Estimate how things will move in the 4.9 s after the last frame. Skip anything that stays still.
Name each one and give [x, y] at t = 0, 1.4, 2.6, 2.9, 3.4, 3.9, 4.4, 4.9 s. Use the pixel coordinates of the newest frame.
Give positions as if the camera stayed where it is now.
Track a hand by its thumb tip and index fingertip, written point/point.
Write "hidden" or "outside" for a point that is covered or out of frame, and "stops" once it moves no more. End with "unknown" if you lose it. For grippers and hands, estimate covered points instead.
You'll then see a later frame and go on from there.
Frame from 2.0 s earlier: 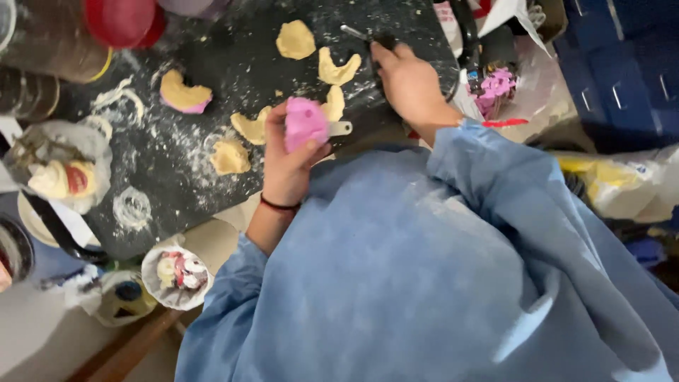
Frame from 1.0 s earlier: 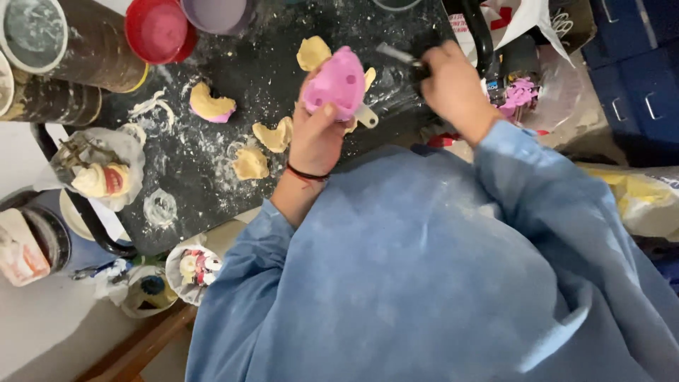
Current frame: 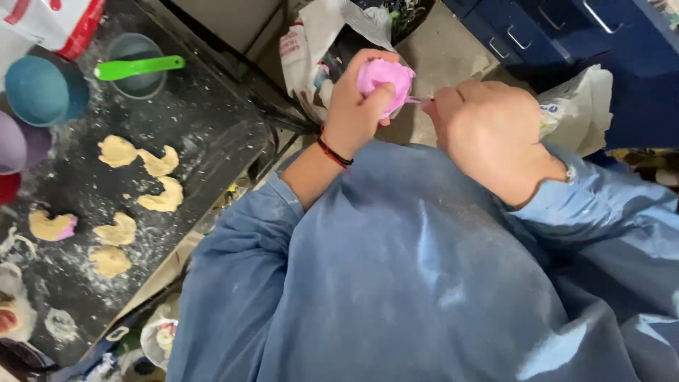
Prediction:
white perforated impression tray: [384, 89] [359, 65] [332, 16] [342, 4] outside outside [372, 25] [351, 19]
pink full-palate dental impression: [385, 85] [362, 72] hidden hidden hidden hidden hidden hidden
metal wax knife with dark handle: [429, 102] hidden [369, 47] [370, 50] [384, 42] [398, 35] [420, 17] [401, 22]
left hand: [387, 90]/[397, 67] [371, 56]/[394, 47] outside outside outside [336, 9]/outside [365, 17]/outside [338, 16]/outside
right hand: [427, 104]/[457, 116] [354, 92]/[396, 89] [367, 53]/[381, 51] [342, 65]/[387, 66] [348, 50]/[374, 71] [367, 29]/[374, 33] [391, 14]/[405, 36] [371, 15]/[378, 23]

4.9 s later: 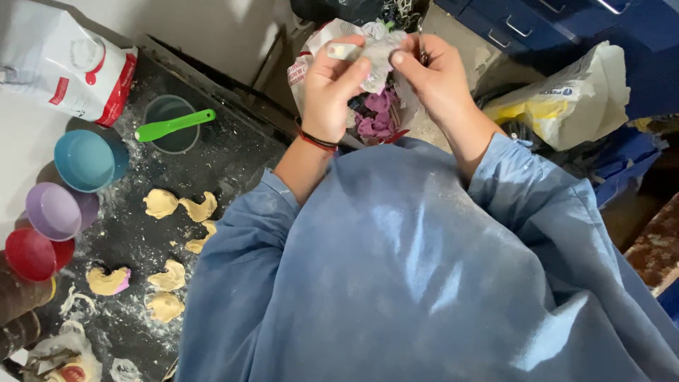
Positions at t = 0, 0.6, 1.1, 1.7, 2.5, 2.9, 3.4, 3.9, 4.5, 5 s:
white perforated impression tray: [376, 62] [365, 53] [357, 41] [358, 30] [369, 38] [362, 49] [375, 56] [364, 52] [386, 74] [367, 65]
metal wax knife with dark handle: [422, 55] [403, 55] [420, 87] [381, 60] [398, 72] [393, 71] [412, 37] [415, 70] [422, 55] [413, 66]
left hand: [366, 63]/[362, 42] [347, 54]/[345, 41] [338, 40]/[335, 30] [351, 48]/[335, 33] [345, 33]/[345, 37] [346, 36]/[350, 38] [366, 65]/[361, 34] [350, 54]/[349, 26] [343, 71]/[329, 8] [358, 52]/[353, 82]
right hand: [393, 54]/[400, 59] [400, 57]/[397, 59] [367, 100]/[401, 92] [382, 64]/[385, 62] [385, 82]/[414, 77] [378, 76]/[380, 67] [412, 42]/[419, 33] [402, 68]/[403, 75] [400, 63]/[425, 79] [397, 75]/[398, 75]

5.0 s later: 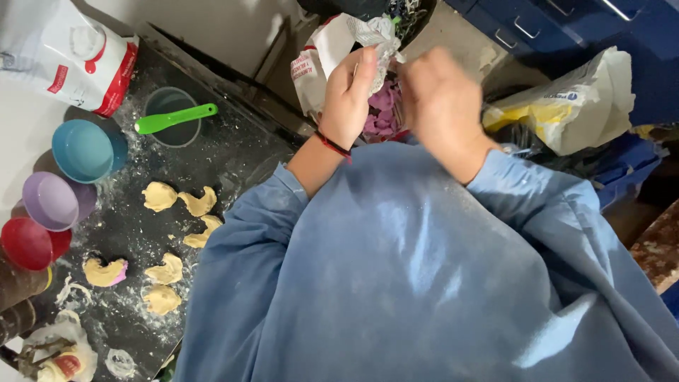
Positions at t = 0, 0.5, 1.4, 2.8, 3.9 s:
white perforated impression tray: [378, 66] [382, 65] [381, 51] hidden hidden
metal wax knife with dark handle: [423, 68] [414, 79] [420, 75] hidden [222, 166]
yellow horseshoe plaster dental cast: [104, 273] [104, 273] [104, 273] [104, 273] [88, 304]
metal impression tray with pink material: [119, 276] [119, 276] [119, 276] hidden [81, 326]
left hand: [368, 53]/[362, 82] [374, 47]/[358, 80] [360, 26]/[359, 21] [401, 116]/[391, 104] [110, 271]/[104, 267]
right hand: [407, 77]/[408, 77] [406, 83]/[405, 79] [422, 71]/[426, 78] [443, 65]/[441, 78] [242, 179]/[211, 173]

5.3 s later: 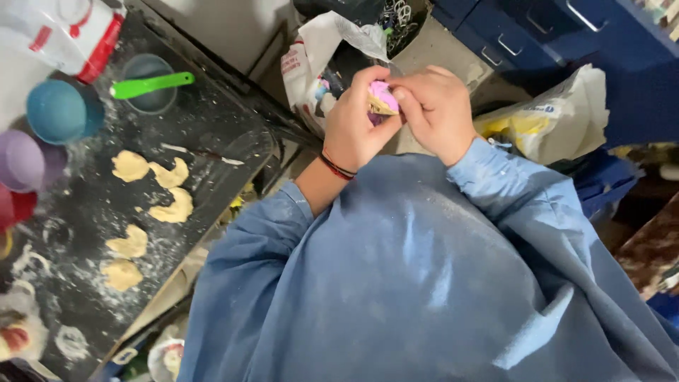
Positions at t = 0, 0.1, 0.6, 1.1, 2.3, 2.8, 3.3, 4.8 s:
yellow horseshoe plaster dental cast: [380, 104] [384, 92] [337, 49] [290, 41] [288, 55] [283, 65] [298, 82] [318, 50]
metal impression tray with pink material: [384, 94] [391, 81] [336, 31] [280, 17] [286, 45] [273, 49] [282, 62] [366, 76]
left hand: [398, 114]/[384, 72] [404, 104]/[384, 67] [346, 52]/[346, 51] [324, 44]/[330, 53] [334, 77]/[331, 59] [334, 89]/[329, 57] [340, 101]/[339, 74] [352, 99]/[353, 33]
right hand: [397, 88]/[384, 84] [407, 71]/[393, 71] [362, 84]/[365, 37] [339, 69]/[332, 36] [368, 52]/[363, 35] [331, 101]/[328, 58] [338, 101]/[327, 66] [388, 51]/[389, 83]

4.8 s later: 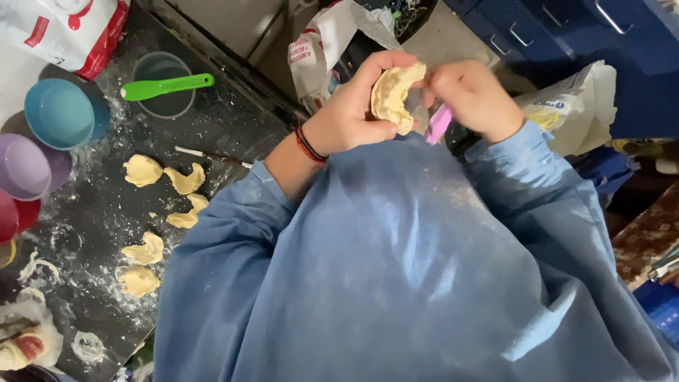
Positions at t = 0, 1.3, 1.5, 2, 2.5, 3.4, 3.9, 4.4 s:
metal wax knife with dark handle: [219, 158] [219, 158] [219, 158] [219, 158] [219, 158] [219, 158] [204, 161] [321, 177]
yellow horseshoe plaster dental cast: [393, 95] [412, 76] [413, 62] [424, 91] [291, 157] [119, 218] stops
metal impression tray with pink material: [435, 119] [447, 129] [444, 98] [461, 133] [437, 111] [177, 218] [147, 245] [243, 181]
left hand: [399, 125]/[410, 60] [417, 110]/[453, 22] [420, 98]/[450, 10] [440, 121]/[453, 46] [316, 167]/[260, 134] [160, 241]/[100, 226] [139, 249]/[144, 219] [227, 178]/[253, 151]
right hand: [435, 71]/[430, 102] [424, 92]/[421, 111] [429, 57]/[426, 80] [429, 98]/[435, 130] [409, 99]/[425, 77] [177, 211]/[183, 201] [226, 167]/[208, 147] [323, 182]/[326, 174]

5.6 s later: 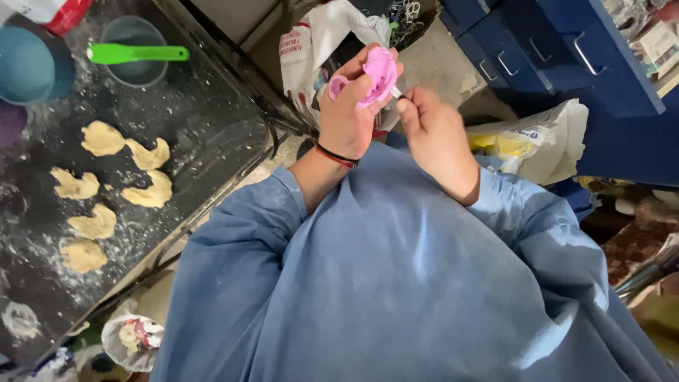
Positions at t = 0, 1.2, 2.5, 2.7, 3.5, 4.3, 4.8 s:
metal wax knife with dark handle: [403, 98] [387, 95] [380, 87] [382, 90] [387, 103] [398, 79] [398, 95]
metal impression tray with pink material: [371, 77] [357, 81] [351, 79] [348, 61] [322, 34] [352, 61] [357, 81]
left hand: [371, 80]/[381, 50] [336, 39]/[382, 67] [368, 66]/[353, 85] [356, 33]/[375, 55] [308, 15]/[331, 7] [354, 61]/[352, 43] [354, 76]/[355, 71]
right hand: [400, 103]/[406, 114] [354, 88]/[383, 107] [372, 88]/[399, 95] [367, 86]/[384, 107] [362, 99]/[393, 109] [367, 77]/[373, 83] [369, 92]/[372, 96]

